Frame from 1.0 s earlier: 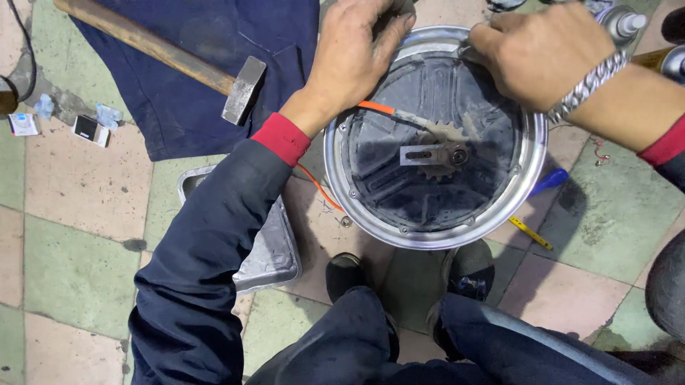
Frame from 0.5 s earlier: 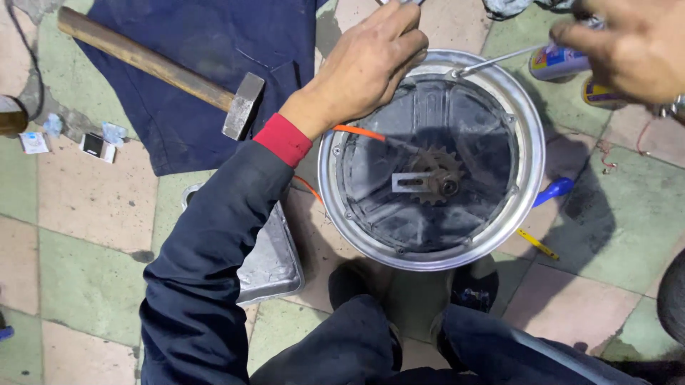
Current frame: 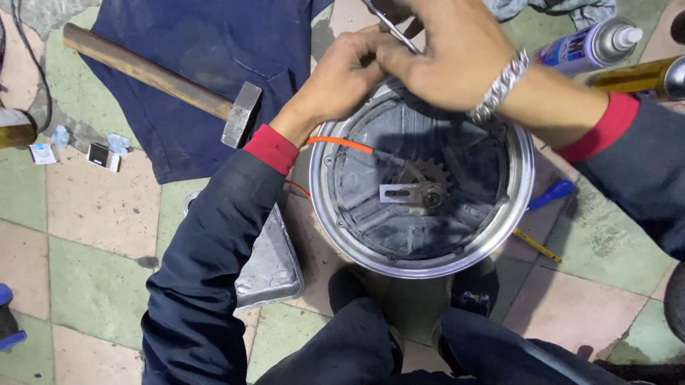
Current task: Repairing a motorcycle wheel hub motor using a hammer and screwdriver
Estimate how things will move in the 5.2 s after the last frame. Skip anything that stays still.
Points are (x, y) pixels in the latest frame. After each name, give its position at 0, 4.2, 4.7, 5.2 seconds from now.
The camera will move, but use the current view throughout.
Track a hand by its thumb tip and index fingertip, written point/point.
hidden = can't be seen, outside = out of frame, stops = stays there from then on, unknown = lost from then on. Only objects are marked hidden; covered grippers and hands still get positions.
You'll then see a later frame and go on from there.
long L-shaped steel hex key: (394, 30) hidden (460, 58) hidden
left hand: (395, 61)/(398, 70) (450, 76)/(442, 73) (460, 80)/(446, 71) (383, 85)/(377, 88)

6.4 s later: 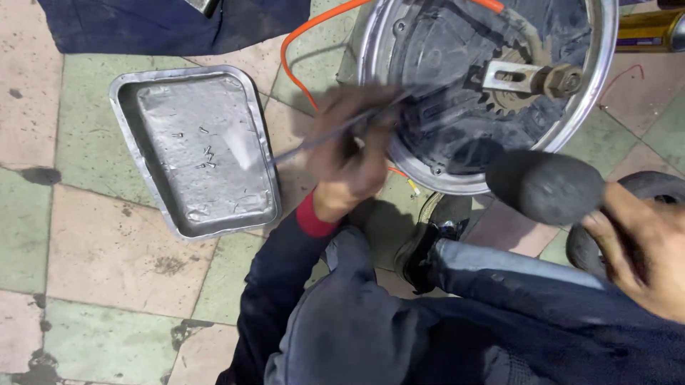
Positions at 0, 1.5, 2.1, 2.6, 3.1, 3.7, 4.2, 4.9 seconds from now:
long L-shaped steel hex key: (337, 129) (275, 96) (376, 193) (579, 214) (581, 219) (469, 169) (458, 190) (496, 194)
black rubber mallet with yellow handle: (578, 195) hidden (421, 205) (540, 238) stops
left hand: (390, 112)/(391, 91) (341, 106)/(345, 97) (395, 217)/(399, 204) (469, 242)/(475, 220) (482, 228)/(484, 207) (456, 180)/(462, 166) (433, 181)/(439, 176) (464, 199)/(452, 188)

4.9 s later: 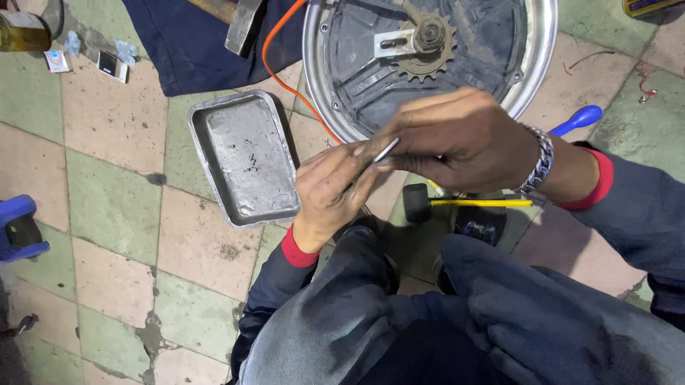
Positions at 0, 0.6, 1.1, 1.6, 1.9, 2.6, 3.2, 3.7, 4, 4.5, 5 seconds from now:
long L-shaped steel hex key: (384, 151) (385, 173) (378, 168) (391, 178) (393, 178) (395, 135) (374, 138) (308, 103) (296, 98) (295, 101) (304, 101)
black rubber mallet with yellow handle: (460, 202) (460, 202) (460, 202) (460, 202) (460, 202) (460, 202) (501, 212) (467, 138) (479, 126) (506, 109) (537, 118)
left hand: (382, 165)/(370, 155) (372, 169)/(372, 158) (381, 166)/(372, 150) (395, 171)/(379, 150) (392, 167)/(380, 154) (398, 164)/(377, 146) (376, 143)/(359, 132) (317, 101)/(313, 90) (302, 103)/(301, 94) (302, 106)/(303, 95) (312, 106)/(309, 94)
right hand: (379, 172)/(369, 158) (384, 166)/(376, 163) (380, 174)/(365, 160) (387, 179)/(382, 166) (390, 176)/(383, 169) (453, 212)/(448, 198) (511, 230)/(524, 218) (478, 159)/(504, 153) (488, 156)/(506, 123) (514, 142)/(531, 126) (536, 131)/(566, 140)

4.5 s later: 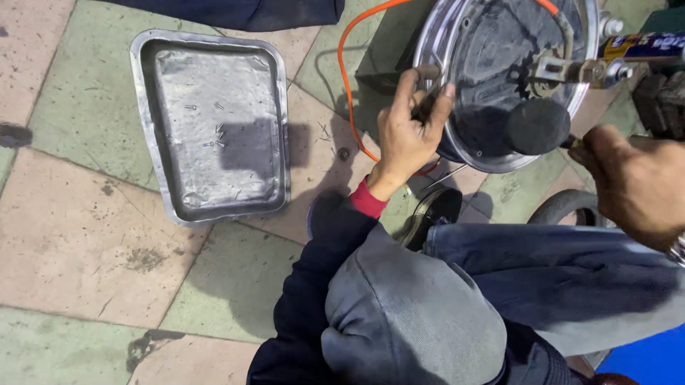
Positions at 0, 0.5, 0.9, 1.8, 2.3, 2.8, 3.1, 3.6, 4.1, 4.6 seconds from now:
long L-shaped steel hex key: (428, 88) (432, 90) (492, 156) (471, 141) (489, 160) (507, 143) (541, 140) (511, 155) (540, 199) (551, 172)
black rubber mallet with yellow handle: (565, 139) (580, 150) (543, 218) (444, 206) (445, 208) (440, 206) (405, 198) (403, 188) (521, 190) (521, 190)
left hand: (450, 96)/(437, 84) (453, 98)/(438, 83) (495, 165)/(466, 157) (482, 145)/(479, 132) (489, 155)/(488, 152) (508, 152)/(497, 143) (550, 154)/(533, 145) (517, 155)/(515, 150) (538, 178)/(539, 169) (517, 178)/(491, 176)
right hand: (579, 165)/(594, 156) (590, 160)/(605, 169) (550, 228)/(559, 226) (450, 216)/(442, 204) (450, 215)/(440, 203) (445, 216)/(442, 209) (411, 206)/(402, 192) (407, 213)/(398, 197) (574, 203)/(572, 171) (602, 170)/(604, 148)

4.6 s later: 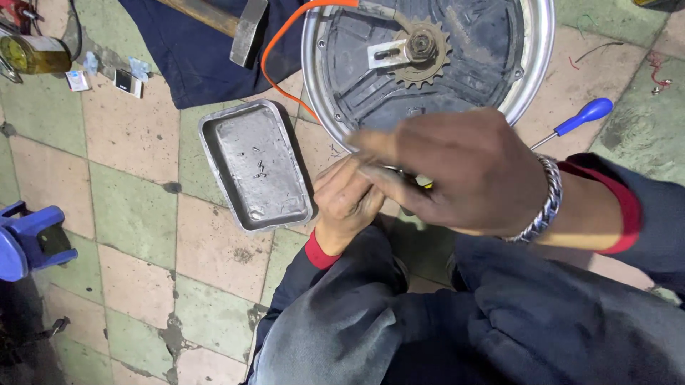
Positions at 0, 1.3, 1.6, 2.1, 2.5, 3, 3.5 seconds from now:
long L-shaped steel hex key: (387, 171) (399, 162) (388, 171) (402, 160) (395, 175) (389, 152) (397, 142)
left hand: (388, 179)/(380, 178) (375, 174)/(384, 154) (373, 160)/(391, 147) (381, 164)/(393, 144) (390, 164)/(403, 149) (369, 156)/(379, 153) (389, 156)/(391, 148)
right hand: (365, 170)/(359, 147) (397, 165)/(368, 183) (383, 189)/(371, 155) (405, 169)/(378, 154) (382, 213)/(383, 183) (389, 154)/(366, 173) (372, 149)/(383, 139)

